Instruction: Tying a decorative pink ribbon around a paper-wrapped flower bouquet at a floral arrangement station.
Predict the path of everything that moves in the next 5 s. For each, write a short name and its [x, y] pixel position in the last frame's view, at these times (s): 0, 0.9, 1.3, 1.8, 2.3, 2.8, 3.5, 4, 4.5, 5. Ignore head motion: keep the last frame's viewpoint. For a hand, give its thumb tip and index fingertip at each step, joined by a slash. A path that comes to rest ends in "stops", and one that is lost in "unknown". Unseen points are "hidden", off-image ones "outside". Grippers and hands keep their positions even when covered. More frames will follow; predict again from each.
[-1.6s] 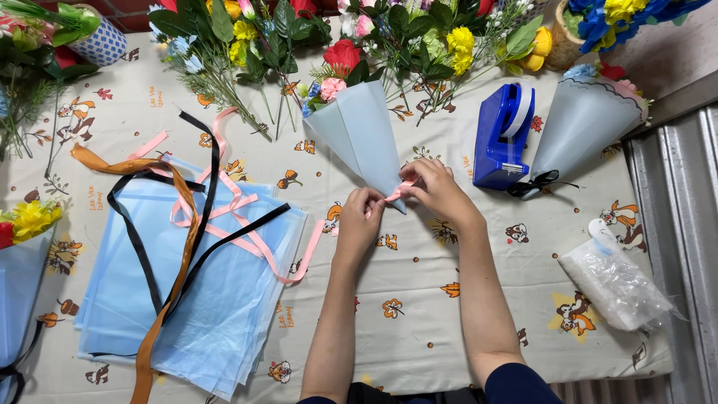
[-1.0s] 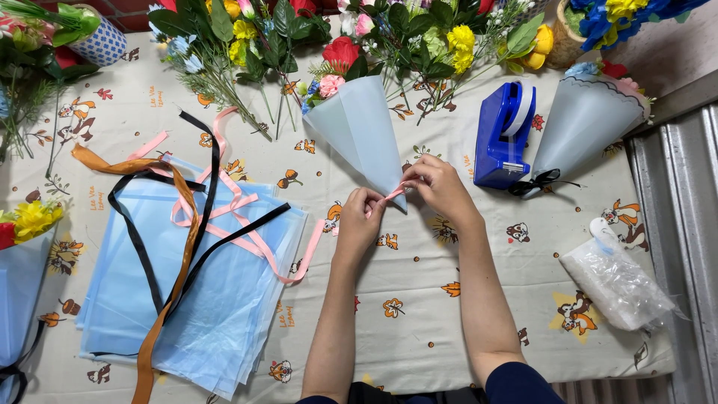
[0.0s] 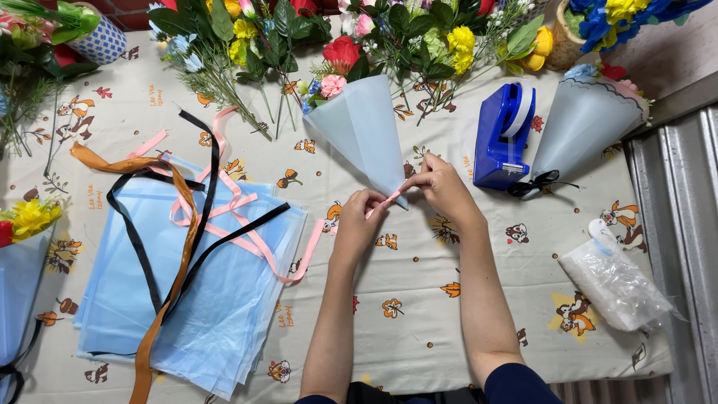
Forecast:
left hand: [390, 203]/[386, 202] [377, 204]/[373, 199] [377, 217]/[378, 217] [398, 193]/[398, 186] [384, 185]/[383, 178] [389, 189]/[387, 180] [388, 192]/[389, 181] stops
right hand: [415, 182]/[403, 192] [414, 183]/[400, 194] [415, 184]/[401, 194] [415, 185]/[402, 194] [400, 187]/[394, 176] [406, 183]/[407, 180] [398, 181]/[396, 172] [398, 176]/[395, 173] [390, 180]/[393, 169] [389, 182]/[391, 171]

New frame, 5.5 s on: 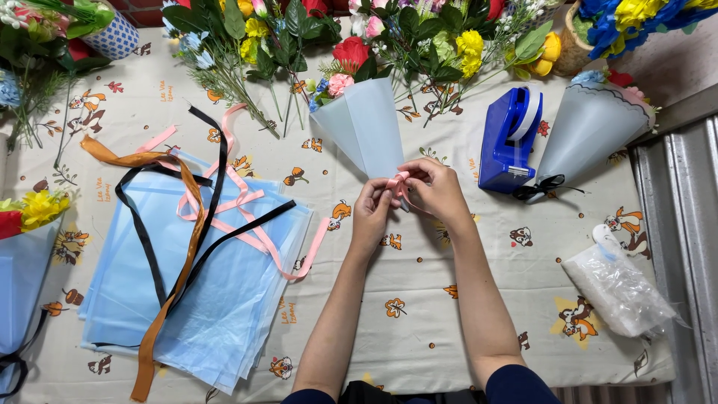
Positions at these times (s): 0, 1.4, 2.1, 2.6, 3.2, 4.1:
right hand: [405, 180]/[399, 166] [393, 178]/[390, 182] [401, 183]/[402, 168] [399, 182]/[397, 180] [406, 179]/[403, 181] [398, 192]/[397, 181]

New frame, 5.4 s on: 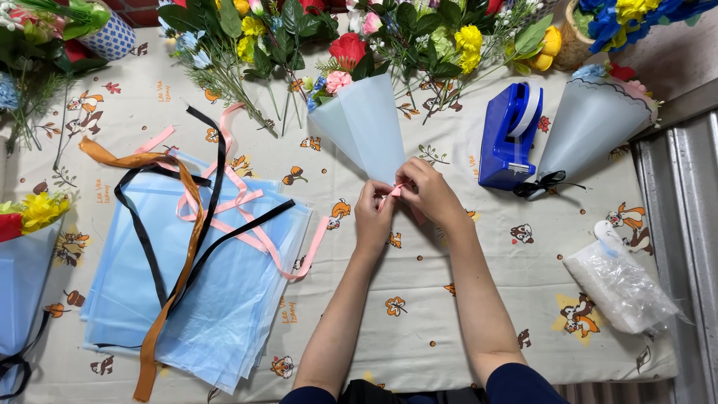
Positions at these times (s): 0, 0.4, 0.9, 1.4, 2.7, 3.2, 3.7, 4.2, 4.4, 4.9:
left hand: [393, 190]/[391, 192] [396, 189]/[392, 190] [395, 191]/[392, 191] [396, 188]/[391, 191] [391, 206]/[385, 208] [381, 205]/[377, 204] [380, 197]/[375, 195] stops
right hand: [401, 188]/[401, 185] [401, 187]/[403, 184] [402, 187]/[405, 185] [403, 179]/[400, 173] [406, 170]/[408, 166] [403, 168]/[406, 164] [395, 196]/[400, 188] [404, 188]/[403, 183] [397, 203]/[409, 194] [401, 202]/[410, 197]

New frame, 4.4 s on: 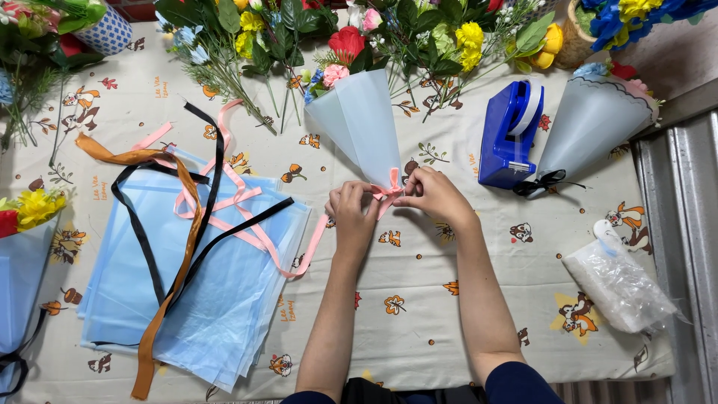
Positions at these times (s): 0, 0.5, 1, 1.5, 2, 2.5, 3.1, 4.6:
pink ribbon: [390, 191] [393, 192] [391, 193] [388, 194] [387, 194] [390, 195] [391, 192] [416, 200]
left hand: [379, 201]/[375, 195] [379, 200]/[377, 196] [366, 203]/[376, 198] [357, 200]/[367, 196] [380, 197]/[365, 182] [378, 198]/[367, 184] [377, 198]/[369, 184] [342, 180]/[338, 169]
right hand: [397, 202]/[409, 194] [400, 202]/[409, 197] [397, 199]/[409, 197] [395, 195]/[393, 187] [400, 197]/[397, 201] [391, 181]/[396, 173] [408, 171]/[411, 171] [418, 208]/[423, 191]

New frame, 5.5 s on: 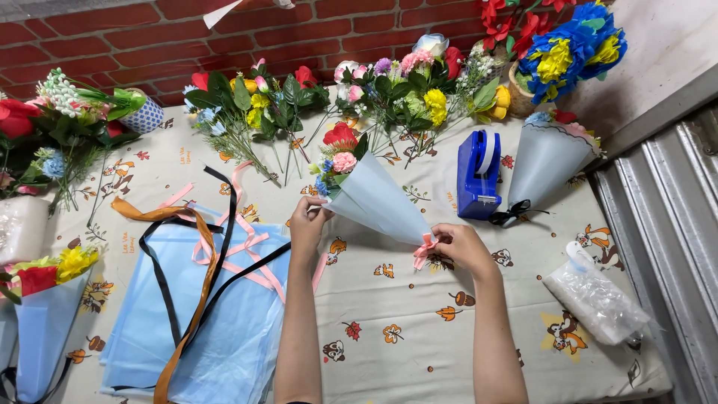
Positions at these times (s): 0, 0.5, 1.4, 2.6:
flower bouquet in pale blue paper: [368, 191] [363, 177] [618, 135] [581, 164]
pink ribbon: [425, 249] [425, 233] [526, 226] [527, 239]
left hand: [331, 207]/[327, 206] [320, 202]/[315, 200] [546, 95]/[565, 96] [538, 127]/[553, 122]
right hand: [426, 254]/[427, 240] [426, 232]/[426, 224] [527, 230]/[536, 225] [529, 245]/[548, 237]

